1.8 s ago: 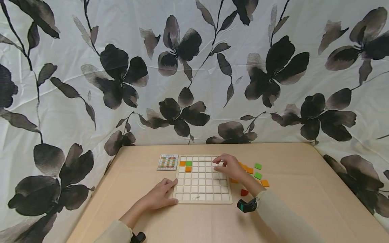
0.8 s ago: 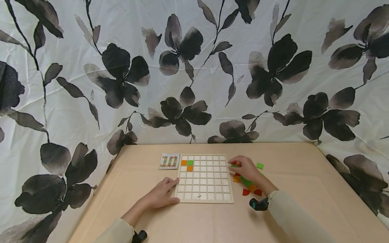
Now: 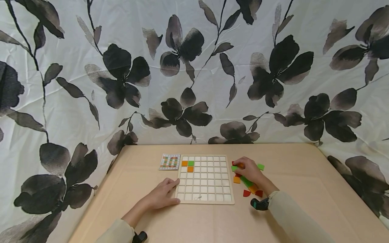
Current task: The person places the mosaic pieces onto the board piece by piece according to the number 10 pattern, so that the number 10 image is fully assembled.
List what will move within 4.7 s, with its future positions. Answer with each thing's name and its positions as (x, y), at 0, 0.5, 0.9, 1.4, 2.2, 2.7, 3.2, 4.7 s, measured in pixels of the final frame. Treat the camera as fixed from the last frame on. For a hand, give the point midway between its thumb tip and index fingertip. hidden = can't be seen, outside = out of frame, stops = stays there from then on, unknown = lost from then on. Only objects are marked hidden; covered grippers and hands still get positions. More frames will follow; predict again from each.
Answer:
green square tile: (235, 168) (234, 169) (234, 171) (233, 168) (223, 169) (217, 170) (209, 170) (196, 175)
right hand: (233, 168) (232, 170) (233, 172) (232, 170) (222, 171) (215, 172) (207, 172) (194, 177)

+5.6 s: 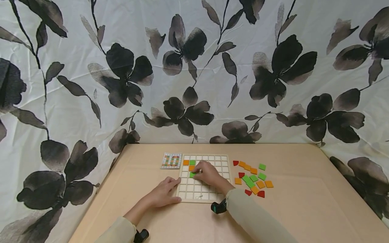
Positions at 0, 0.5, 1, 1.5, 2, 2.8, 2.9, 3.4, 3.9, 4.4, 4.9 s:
right hand: (191, 176) (189, 176) (193, 174) (201, 175) (211, 177) (236, 181) (239, 181) (251, 188) (252, 193) (249, 194) (249, 196)

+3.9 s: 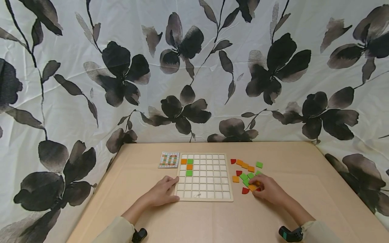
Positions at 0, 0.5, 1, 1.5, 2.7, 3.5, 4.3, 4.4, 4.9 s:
orange square tile: (253, 188) (249, 189) (248, 190) (246, 189) (231, 184) (221, 181) (212, 180) (211, 180) (206, 181)
right hand: (249, 190) (247, 192) (247, 193) (245, 191) (231, 186) (220, 184) (211, 182) (210, 182) (205, 183)

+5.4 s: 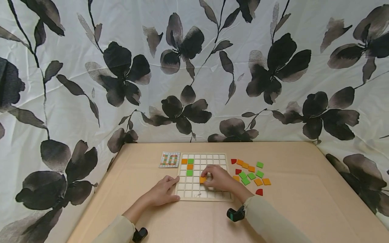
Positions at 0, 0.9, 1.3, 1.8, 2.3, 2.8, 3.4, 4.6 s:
orange square tile: (203, 180) (197, 179) (192, 180) (190, 179) stops
right hand: (201, 182) (195, 181) (191, 182) (188, 180) (187, 180) (189, 178) (195, 177) (217, 176)

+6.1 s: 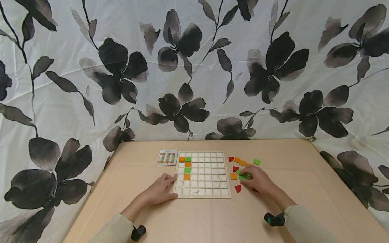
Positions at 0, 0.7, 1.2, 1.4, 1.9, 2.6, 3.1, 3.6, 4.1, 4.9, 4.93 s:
green square tile: (242, 178) (239, 181) (239, 181) (239, 180) (238, 178) (233, 177) (225, 177) (218, 177) (209, 178) (198, 182) (197, 182)
right hand: (239, 180) (240, 183) (238, 182) (237, 183) (238, 181) (233, 179) (224, 179) (216, 178) (208, 179) (197, 183) (196, 183)

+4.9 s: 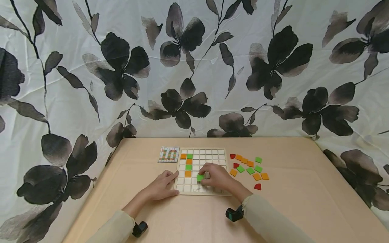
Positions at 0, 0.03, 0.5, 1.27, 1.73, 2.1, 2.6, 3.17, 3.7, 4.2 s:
green square tile: (200, 178) (199, 178) (194, 179) (190, 179) stops
right hand: (199, 179) (198, 180) (193, 180) (189, 181) (187, 182) (188, 183) (188, 181) (190, 178) (197, 177) (205, 176)

